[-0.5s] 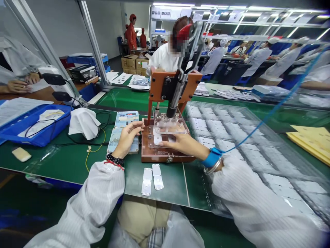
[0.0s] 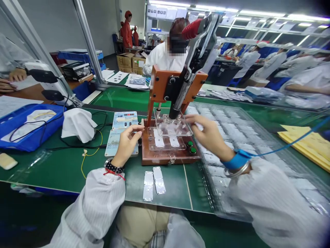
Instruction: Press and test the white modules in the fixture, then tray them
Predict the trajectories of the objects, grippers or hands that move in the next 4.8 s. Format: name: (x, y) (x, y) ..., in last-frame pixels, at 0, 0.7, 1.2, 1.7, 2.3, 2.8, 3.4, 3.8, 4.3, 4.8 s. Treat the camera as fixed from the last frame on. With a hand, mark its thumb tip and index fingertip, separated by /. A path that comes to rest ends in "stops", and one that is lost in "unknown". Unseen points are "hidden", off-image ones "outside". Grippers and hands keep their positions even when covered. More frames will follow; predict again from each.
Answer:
red-handled press lever: (192, 30) outside (196, 94) (196, 91) stops
left hand: (142, 132)/(144, 129) (132, 127)/(134, 125) (139, 141)/(134, 121) (134, 151)/(134, 123) (124, 149)/(129, 126) (128, 151)/(128, 125) (154, 169)/(145, 130) (150, 165)/(147, 126) (148, 156)/(149, 130) (147, 208)/(150, 172)

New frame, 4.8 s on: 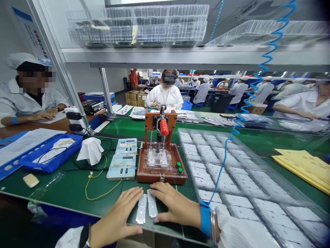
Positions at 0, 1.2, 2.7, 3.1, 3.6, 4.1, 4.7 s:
red-handled press lever: (164, 127) (164, 127) (165, 86) (162, 96) stops
flat white module: (142, 209) (153, 203) (153, 200) stops
flat white module: (152, 205) (161, 203) stops
left hand: (139, 232)/(144, 193) (156, 221)/(160, 191) (148, 198)/(150, 184) stops
right hand: (155, 227)/(148, 192) (164, 218)/(156, 195) (161, 79)/(162, 75) (179, 135)/(176, 135) (159, 165)/(157, 155) (147, 166)/(146, 158) (186, 167)/(191, 163)

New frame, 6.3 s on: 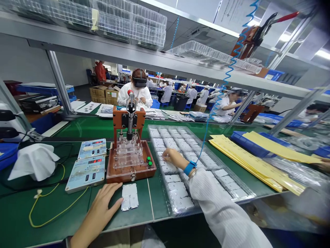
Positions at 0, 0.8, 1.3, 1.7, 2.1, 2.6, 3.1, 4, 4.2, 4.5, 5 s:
flat white module: (126, 197) (125, 201) (122, 157) stops
flat white module: (134, 196) (134, 198) (140, 158) (134, 157) stops
left hand: (120, 196)/(123, 185) (126, 213)/(130, 190) (125, 163)/(127, 152) (123, 161)/(127, 152) (123, 161)/(128, 153) (123, 161)/(127, 153) (122, 161)/(128, 153) (128, 166)/(133, 157) (133, 170)/(136, 159) (134, 172)/(137, 158) (138, 158)/(139, 151)
right hand: (164, 158)/(162, 157) (134, 214)/(130, 198) (140, 168)/(139, 159) (134, 162)/(133, 156) (131, 161)/(130, 156) (131, 160)/(129, 156) (129, 163)/(128, 156) (142, 149)/(136, 145) (152, 131)/(146, 127) (133, 89)/(130, 94) (126, 87)/(128, 91)

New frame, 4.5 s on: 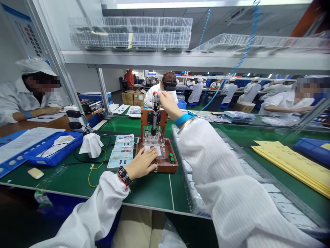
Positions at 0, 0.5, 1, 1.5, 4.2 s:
red-handled press lever: (155, 94) (156, 95) (156, 94) (158, 83) hidden
left hand: (157, 164)/(160, 153) (161, 153)/(162, 147) (162, 161)/(160, 149) (148, 162)/(148, 151) outside
right hand: (158, 91)/(156, 95) (152, 89)/(154, 93) (153, 89)/(154, 93) (153, 85)/(155, 77) unknown

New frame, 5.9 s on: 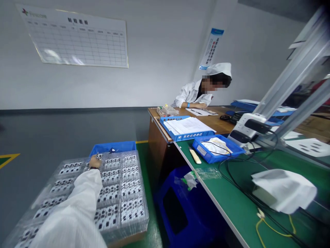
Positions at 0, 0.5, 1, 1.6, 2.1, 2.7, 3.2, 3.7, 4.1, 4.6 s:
left hand: (104, 154)/(101, 153) (167, 192)/(169, 183) unknown

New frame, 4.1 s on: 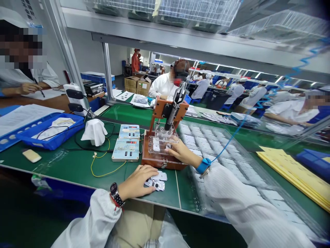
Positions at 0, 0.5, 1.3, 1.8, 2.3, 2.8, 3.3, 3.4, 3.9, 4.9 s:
flat white module: (161, 176) (161, 176) (161, 176) (161, 176) (161, 176) (161, 176) (178, 152) (176, 148) (168, 147) (168, 147)
flat white module: hidden hidden hidden hidden hidden (157, 176) (156, 173) (156, 173) (154, 174) (157, 144)
left hand: (155, 189)/(160, 176) (154, 188)/(160, 175) (152, 185)/(160, 175) (152, 185)/(159, 175) (153, 181)/(160, 171) (154, 177)/(160, 173) (149, 175)/(151, 169) (149, 175)/(152, 169) (151, 167)/(152, 163) (161, 149)/(162, 138)
right hand: (165, 149)/(161, 145) (155, 150)/(152, 144) (214, 159)/(217, 156) (211, 160)/(216, 168) (220, 164)/(211, 159) (184, 174)/(176, 169) (180, 156)/(176, 148) (178, 149)/(175, 144) (167, 148)/(166, 142) (167, 151)/(165, 142)

